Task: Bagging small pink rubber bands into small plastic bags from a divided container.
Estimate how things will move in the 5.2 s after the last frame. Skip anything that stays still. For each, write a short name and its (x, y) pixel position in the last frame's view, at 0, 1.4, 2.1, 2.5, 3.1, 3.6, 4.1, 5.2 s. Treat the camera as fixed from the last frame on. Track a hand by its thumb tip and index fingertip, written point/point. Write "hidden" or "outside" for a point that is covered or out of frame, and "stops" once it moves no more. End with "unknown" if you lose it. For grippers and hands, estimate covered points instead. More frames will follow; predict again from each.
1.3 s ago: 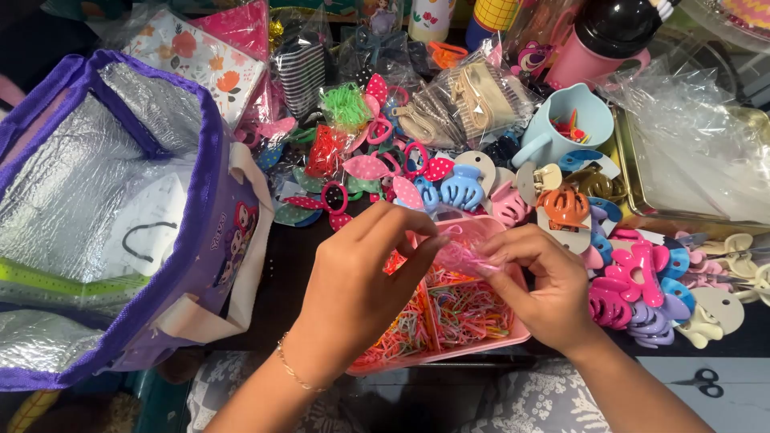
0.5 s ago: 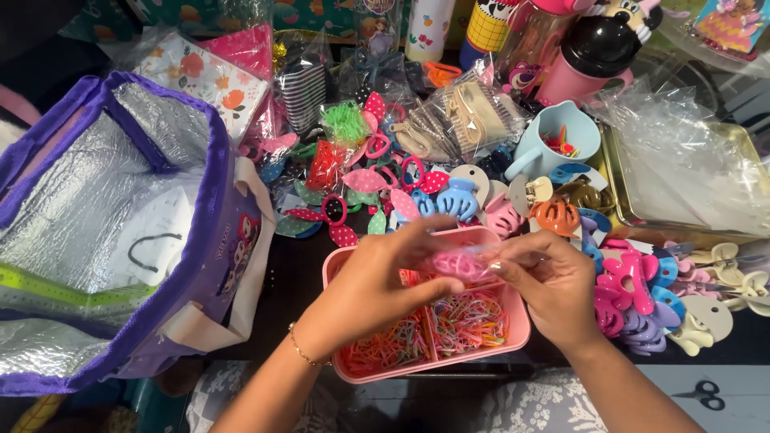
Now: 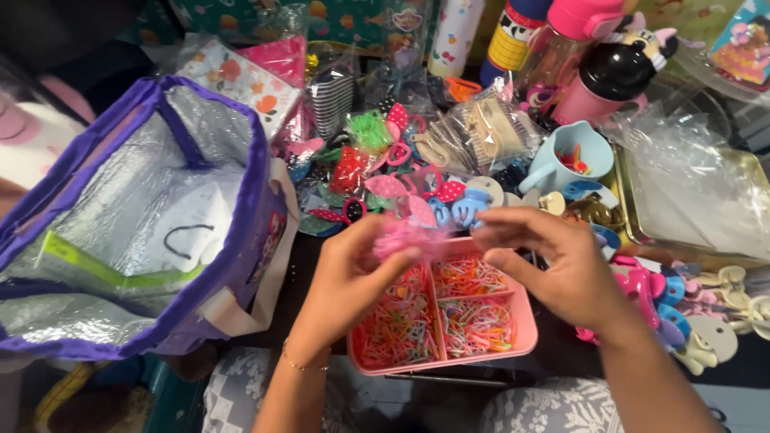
small clear plastic bag of pink rubber bands: (407, 242) (385, 255) (387, 262) (359, 257) (342, 250) (348, 252) (371, 266) (344, 255)
left hand: (419, 253)/(416, 245) (403, 269)/(394, 245) (407, 277)/(397, 248) (384, 263)/(369, 241) (367, 258)/(349, 231) (372, 263)/(352, 234) (389, 280)/(376, 245) (368, 259)/(364, 242)
right hand: (487, 262)/(480, 216) (497, 312)/(501, 314) (426, 248)/(421, 251) (414, 249)/(422, 235) (407, 309)/(415, 303) (400, 295)/(399, 291) (399, 261)/(397, 236) (415, 311)/(426, 318)

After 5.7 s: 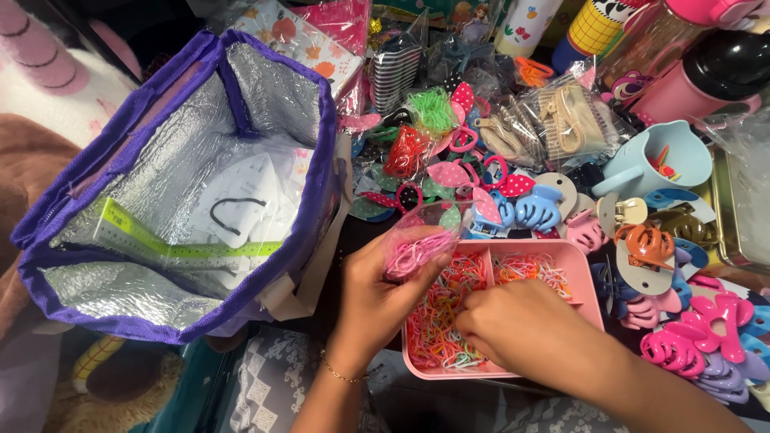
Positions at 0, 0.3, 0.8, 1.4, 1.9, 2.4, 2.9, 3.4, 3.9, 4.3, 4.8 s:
small clear plastic bag of pink rubber bands: (419, 250) (425, 253) (446, 267) (416, 248) (419, 248) (428, 254) (451, 275) (449, 275) (455, 276) (439, 263) (418, 244)
left hand: (446, 258)/(440, 238) (454, 264)/(446, 235) (444, 271)/(449, 241) (446, 258)/(432, 229) (446, 258)/(433, 232) (457, 269)/(444, 236) (460, 287)/(457, 255) (480, 314)/(468, 239) (466, 298)/(467, 246) (458, 288)/(450, 240) (438, 260)/(430, 227)
right hand: (472, 333)/(484, 340) (482, 312)/(480, 304) (484, 254)/(482, 244) (491, 348)/(481, 346) (475, 330)/(484, 337) (500, 309)/(499, 297) (482, 275)/(488, 263) (482, 286)/(479, 283) (470, 306)/(488, 286) (494, 307)/(489, 264) (467, 341)/(457, 318)

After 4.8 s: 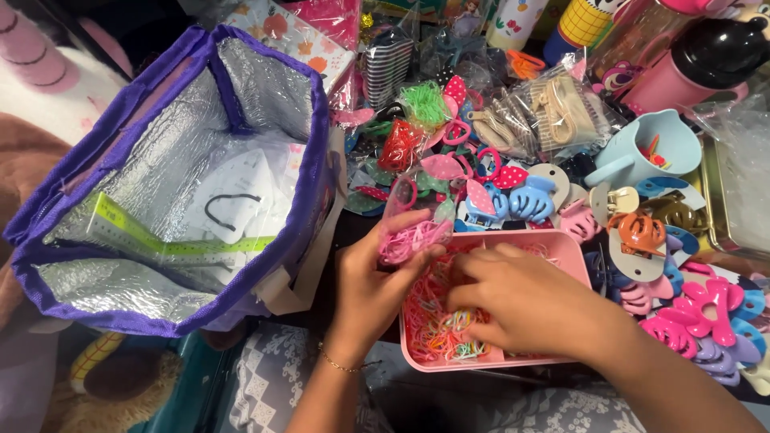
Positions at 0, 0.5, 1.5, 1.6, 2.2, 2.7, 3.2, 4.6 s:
right hand: (465, 331)/(454, 309) (445, 333)/(441, 319) (455, 317)/(447, 306) (465, 312)/(456, 300) (455, 307)/(461, 293) (436, 328)/(442, 318) (477, 296)/(452, 292) (451, 303)/(448, 302)

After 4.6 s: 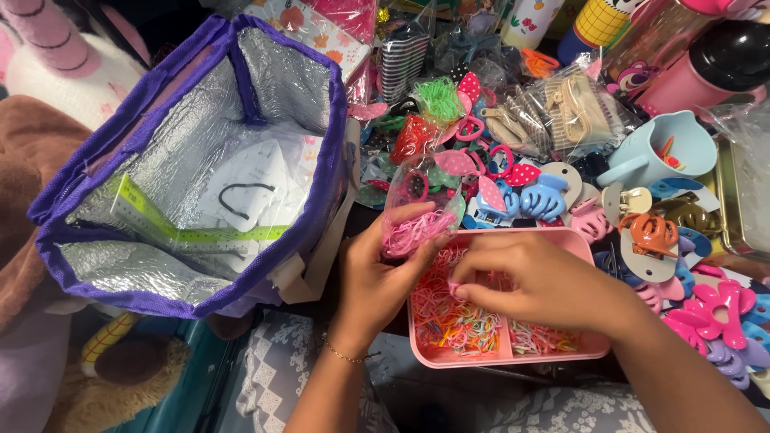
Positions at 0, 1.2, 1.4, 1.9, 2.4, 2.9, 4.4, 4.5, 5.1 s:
small clear plastic bag of pink rubber bands: (416, 226) (426, 231) (426, 230) (444, 250) (430, 243) (418, 234) (420, 228) (422, 227) (440, 239)
left hand: (444, 238)/(434, 209) (448, 246)/(438, 214) (448, 246)/(438, 214) (450, 263)/(450, 227) (452, 254)/(445, 242) (442, 244)/(436, 223) (444, 239)/(434, 215) (453, 243)/(442, 214) (455, 252)/(446, 221)
right hand: (460, 294)/(458, 293) (495, 272)/(484, 272) (498, 267)/(490, 272) (517, 258)/(523, 247) (495, 258)/(490, 244) (478, 298)/(479, 295) (454, 286)/(459, 278) (447, 295)/(461, 282) (510, 247)/(514, 233)

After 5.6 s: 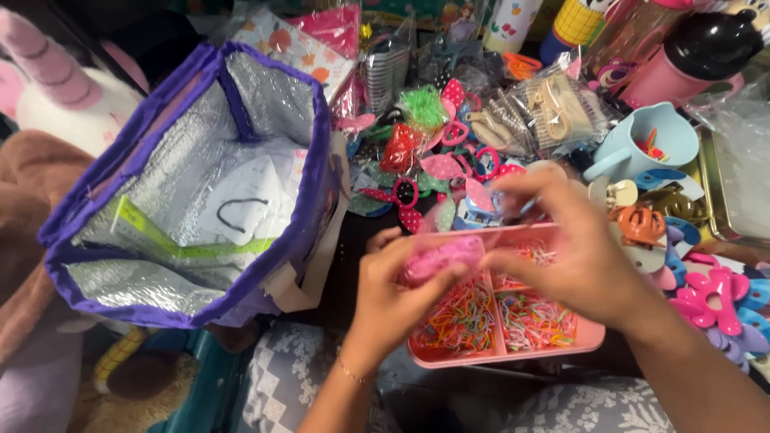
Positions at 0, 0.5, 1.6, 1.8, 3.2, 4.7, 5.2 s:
small clear plastic bag of pink rubber bands: (443, 257) (473, 266) (529, 333) (485, 268) (420, 233) (427, 240) (429, 242)
left hand: (463, 272)/(455, 245) (444, 243)/(452, 249) (511, 325)/(510, 311) (478, 277)/(468, 272) (440, 239)/(426, 222) (440, 250)/(426, 229) (443, 253)/(425, 232)
right hand: (483, 261)/(488, 190) (500, 260)/(494, 262) (533, 283)/(518, 279) (626, 242)/(495, 220) (488, 261)/(488, 260) (515, 254)/(505, 255) (501, 252)/(495, 251)

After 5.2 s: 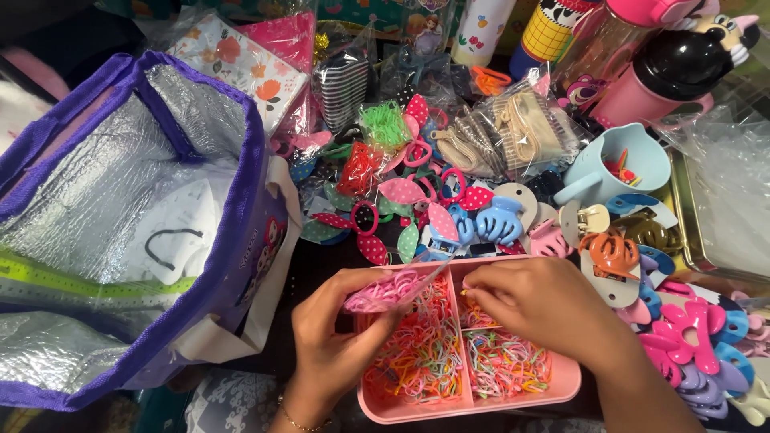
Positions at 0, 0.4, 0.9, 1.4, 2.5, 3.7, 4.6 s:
small clear plastic bag of pink rubber bands: (390, 291) (399, 296) (407, 316) (410, 325) (400, 304) (414, 315) (417, 328)
left hand: (406, 303)/(385, 280) (397, 306)/(392, 284) (396, 322)/(409, 294) (376, 333)/(410, 301) (400, 308)/(385, 294) (405, 316)/(392, 297) (392, 317)/(398, 297)
right hand: (475, 292)/(469, 289) (488, 286)/(475, 281) (511, 310)/(496, 302) (487, 360)/(473, 340) (531, 295)/(532, 297) (508, 301)/(522, 292) (515, 295)/(508, 291)

